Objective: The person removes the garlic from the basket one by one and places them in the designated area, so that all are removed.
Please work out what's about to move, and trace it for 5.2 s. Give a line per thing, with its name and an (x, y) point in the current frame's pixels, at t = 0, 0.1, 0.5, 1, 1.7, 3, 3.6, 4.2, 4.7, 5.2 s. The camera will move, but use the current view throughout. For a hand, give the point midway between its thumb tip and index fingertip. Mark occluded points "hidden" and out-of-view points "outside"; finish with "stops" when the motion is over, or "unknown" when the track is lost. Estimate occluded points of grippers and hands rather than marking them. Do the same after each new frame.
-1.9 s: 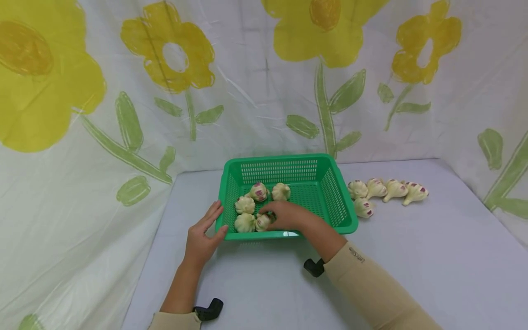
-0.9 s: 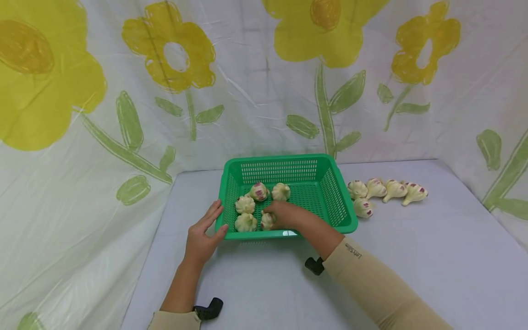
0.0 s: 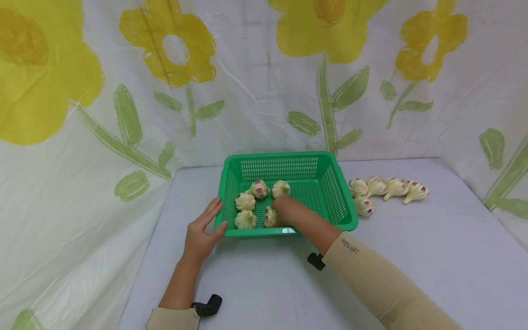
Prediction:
white garlic bulb with purple marks: (271, 217) (271, 217) (267, 216) (266, 194) (274, 186) (397, 207) (388, 209) stops
right hand: (269, 219) (268, 219) (264, 220) (260, 198) (269, 188) (392, 204) (383, 207) (385, 205) stops

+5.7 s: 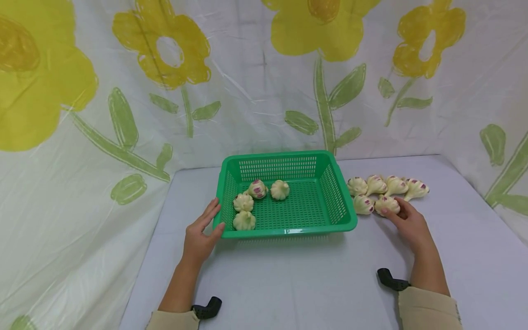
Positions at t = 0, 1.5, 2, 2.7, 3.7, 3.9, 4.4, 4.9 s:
white garlic bulb: (280, 190) (280, 190) (280, 190) (279, 190) (284, 192) (285, 193) (285, 196) (283, 209)
right hand: (386, 202) (321, 181) (275, 192) (262, 195) (275, 195) (276, 196) (276, 199) (273, 207)

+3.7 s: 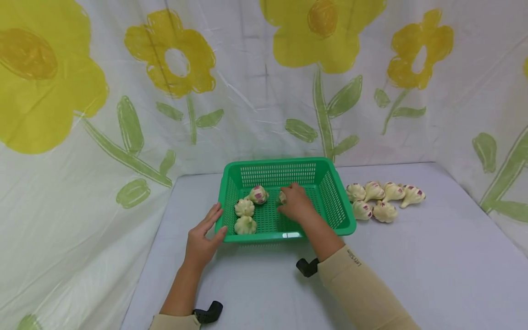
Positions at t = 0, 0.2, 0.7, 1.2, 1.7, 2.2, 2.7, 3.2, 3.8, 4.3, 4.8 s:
white garlic bulb: (285, 197) (286, 198) (285, 200) (283, 213) (282, 214) (282, 213) (281, 213) (277, 205) (273, 205) (270, 203) (268, 199)
right hand: (275, 199) (276, 201) (276, 203) (274, 211) (273, 211) (277, 219) (276, 215) (269, 200) (266, 201) (263, 199) (262, 196)

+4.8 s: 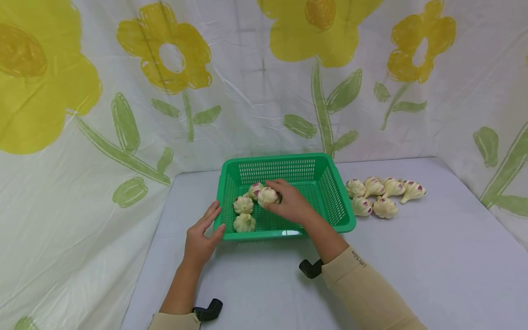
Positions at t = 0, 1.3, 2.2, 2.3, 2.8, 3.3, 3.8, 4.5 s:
white garlic bulb: (267, 197) (264, 199) (319, 188) (335, 187) (396, 189) (416, 205) (409, 211) (405, 207)
right hand: (261, 194) (257, 197) (315, 185) (329, 184) (391, 185) (410, 201) (405, 208) (402, 203)

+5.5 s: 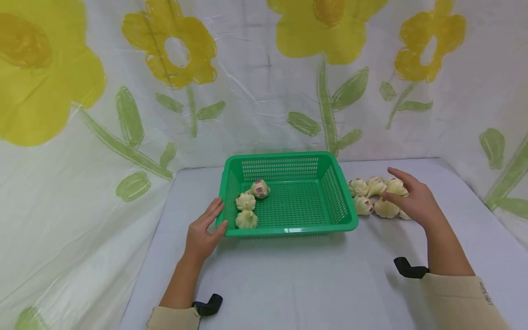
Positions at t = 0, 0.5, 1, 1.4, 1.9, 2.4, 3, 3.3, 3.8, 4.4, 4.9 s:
right hand: (382, 180) (314, 180) (246, 213) (235, 217) (246, 215) (245, 220) stops

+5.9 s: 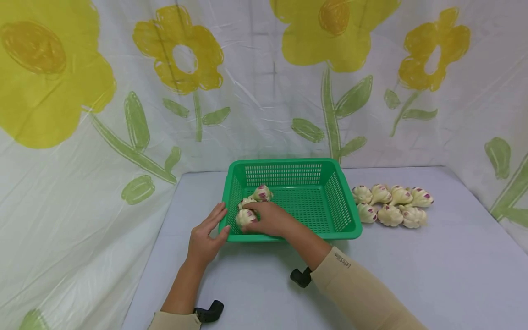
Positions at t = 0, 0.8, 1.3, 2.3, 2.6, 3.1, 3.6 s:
white garlic bulb with purple marks: (246, 218) (244, 204) (252, 193) (318, 182) (365, 179) (417, 189) (451, 203)
right hand: (238, 218) (238, 205) (247, 193) (314, 183) (361, 179) (416, 185) (450, 198)

